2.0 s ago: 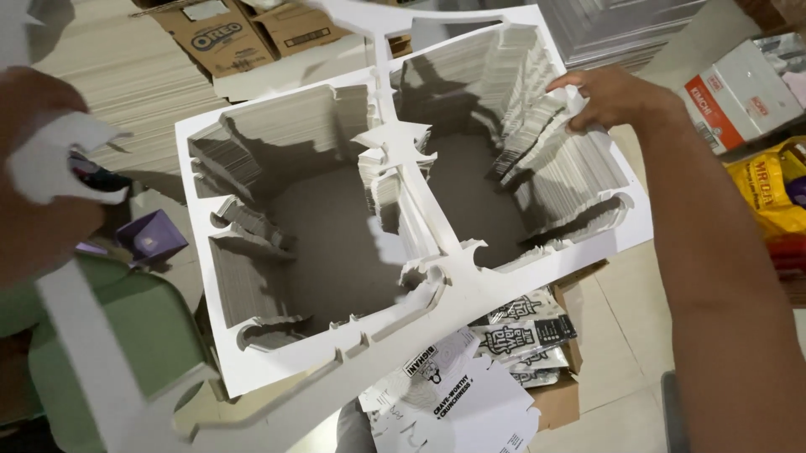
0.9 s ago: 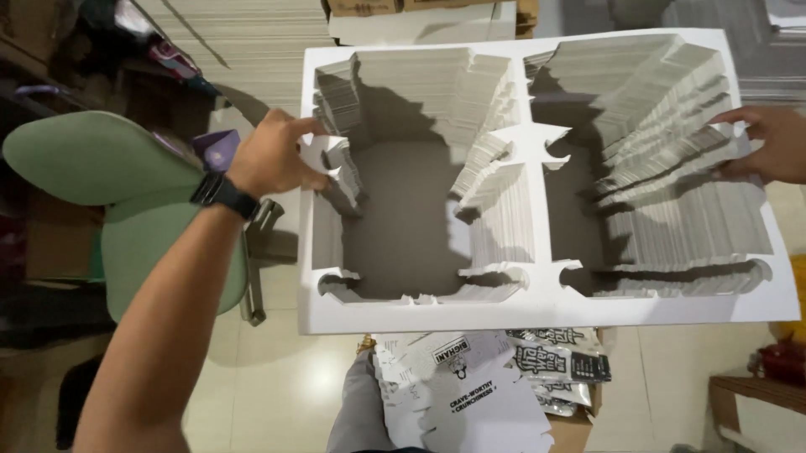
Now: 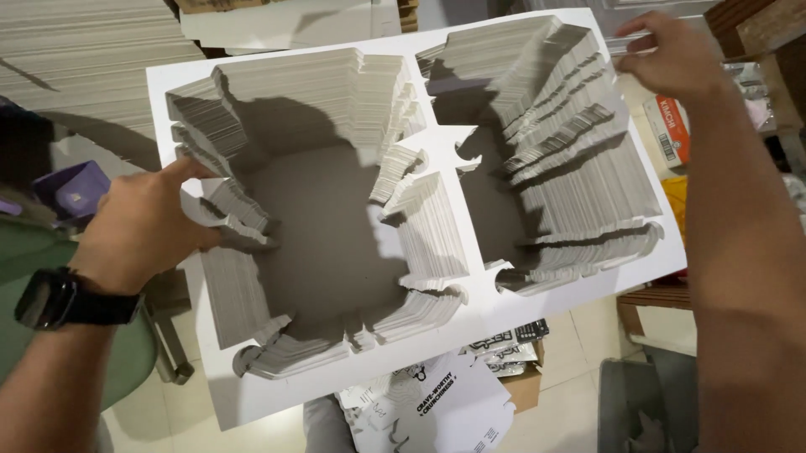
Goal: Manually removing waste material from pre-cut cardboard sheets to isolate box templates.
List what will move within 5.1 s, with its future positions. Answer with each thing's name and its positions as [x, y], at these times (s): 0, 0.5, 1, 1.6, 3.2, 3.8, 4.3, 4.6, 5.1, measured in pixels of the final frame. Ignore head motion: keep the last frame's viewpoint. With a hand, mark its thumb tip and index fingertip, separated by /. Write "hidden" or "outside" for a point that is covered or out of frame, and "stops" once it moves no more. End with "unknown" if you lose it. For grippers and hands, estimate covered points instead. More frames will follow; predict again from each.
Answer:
white cardboard waste frame: [440, 146] [435, 146] [437, 141] [436, 143] [441, 180] [441, 180] hidden hidden hidden
left hand: [218, 239]/[210, 183] [213, 246]/[206, 182] [212, 239]/[205, 177] [207, 240]/[202, 183] [267, 397]/[246, 286] [282, 408]/[271, 322] outside outside unknown
right hand: [619, 62]/[620, 36] [594, 87]/[588, 64] [588, 88]/[584, 63] [596, 121]/[596, 102] [662, 390]/[671, 385] outside outside outside outside

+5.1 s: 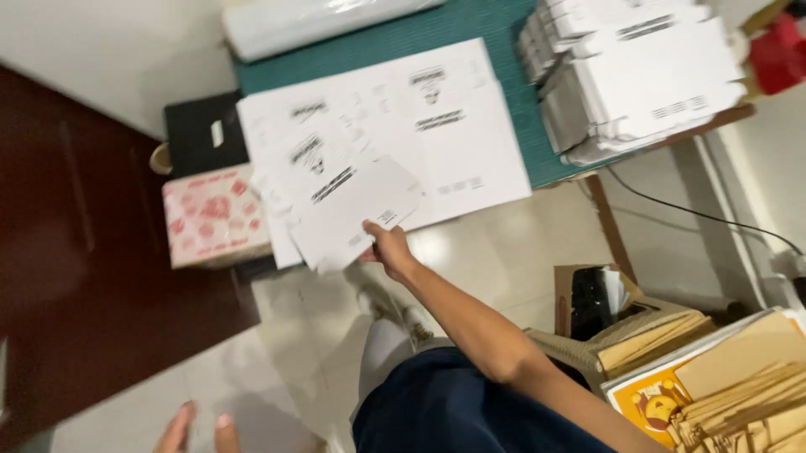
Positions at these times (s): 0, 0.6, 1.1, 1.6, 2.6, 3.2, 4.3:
white die-cut box template: [338, 193] outside [656, 39] [646, 36] stops
right hand: [367, 222]/[365, 226] outside [697, 91]/[692, 116] [507, 192]/[517, 177] [506, 177]/[515, 176] [511, 172]/[519, 170] [509, 148]/[513, 158]

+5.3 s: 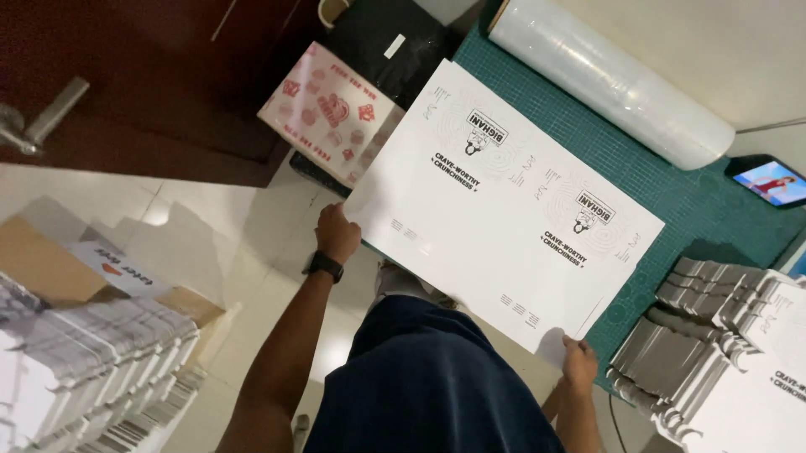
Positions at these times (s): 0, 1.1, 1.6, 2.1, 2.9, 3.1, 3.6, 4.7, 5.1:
printed pre-cut cardboard sheets: [504, 211] [499, 211] [503, 212] [502, 213] [504, 214] [506, 214] [504, 215] [516, 216] [526, 205]
left hand: [348, 226]/[354, 209] [337, 208]/[329, 204] [349, 196]/[336, 186] [356, 195]/[337, 191] [358, 194]/[343, 194] [366, 195]/[351, 179] [362, 191]/[348, 180] [410, 195]/[390, 180] [486, 286]/[471, 278]

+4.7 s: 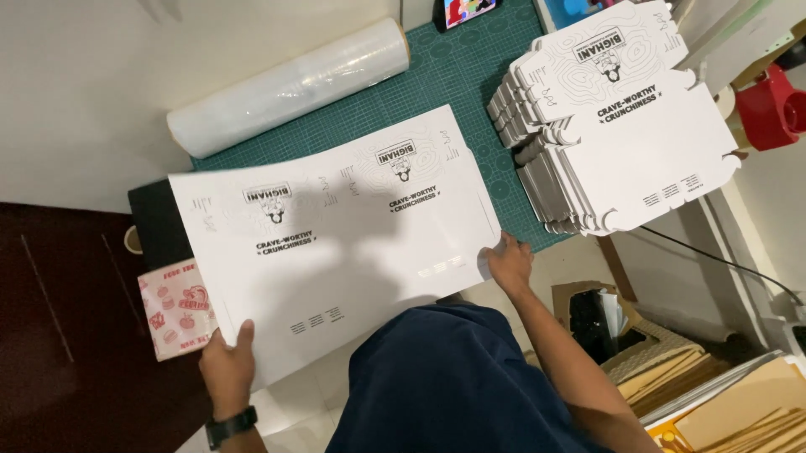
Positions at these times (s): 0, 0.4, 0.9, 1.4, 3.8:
printed pre-cut cardboard sheets: [349, 234] [348, 218] [358, 231] [352, 236] [350, 257]
left hand: [249, 322]/[236, 323] [337, 326]/[329, 330] [268, 315]/[247, 319] [254, 323]/[236, 325] unknown
right hand: [485, 250]/[506, 234] [488, 248]/[513, 230] [485, 251]/[509, 234] [479, 254]/[505, 234] [517, 186]/[539, 172]

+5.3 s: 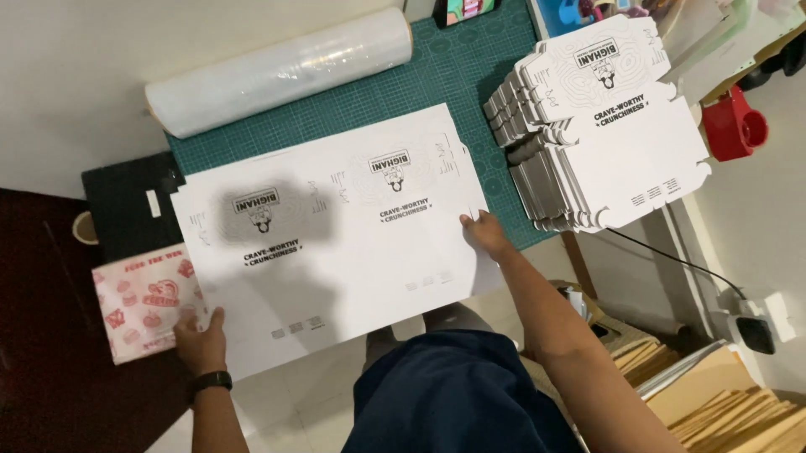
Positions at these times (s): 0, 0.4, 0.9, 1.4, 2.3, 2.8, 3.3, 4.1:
left hand: [220, 307]/[193, 313] [346, 342]/[329, 357] [415, 291]/[401, 301] [413, 296]/[406, 309] [451, 289]/[438, 282] [468, 285]/[457, 215] [472, 287]/[453, 214] [475, 284]/[458, 213]
right hand: [460, 215]/[470, 216] [462, 213]/[463, 218] [465, 245]/[464, 212] [431, 300]/[392, 246] [502, 277]/[496, 289] [493, 276]/[483, 280] [490, 285]/[474, 290] [495, 282]/[482, 290]

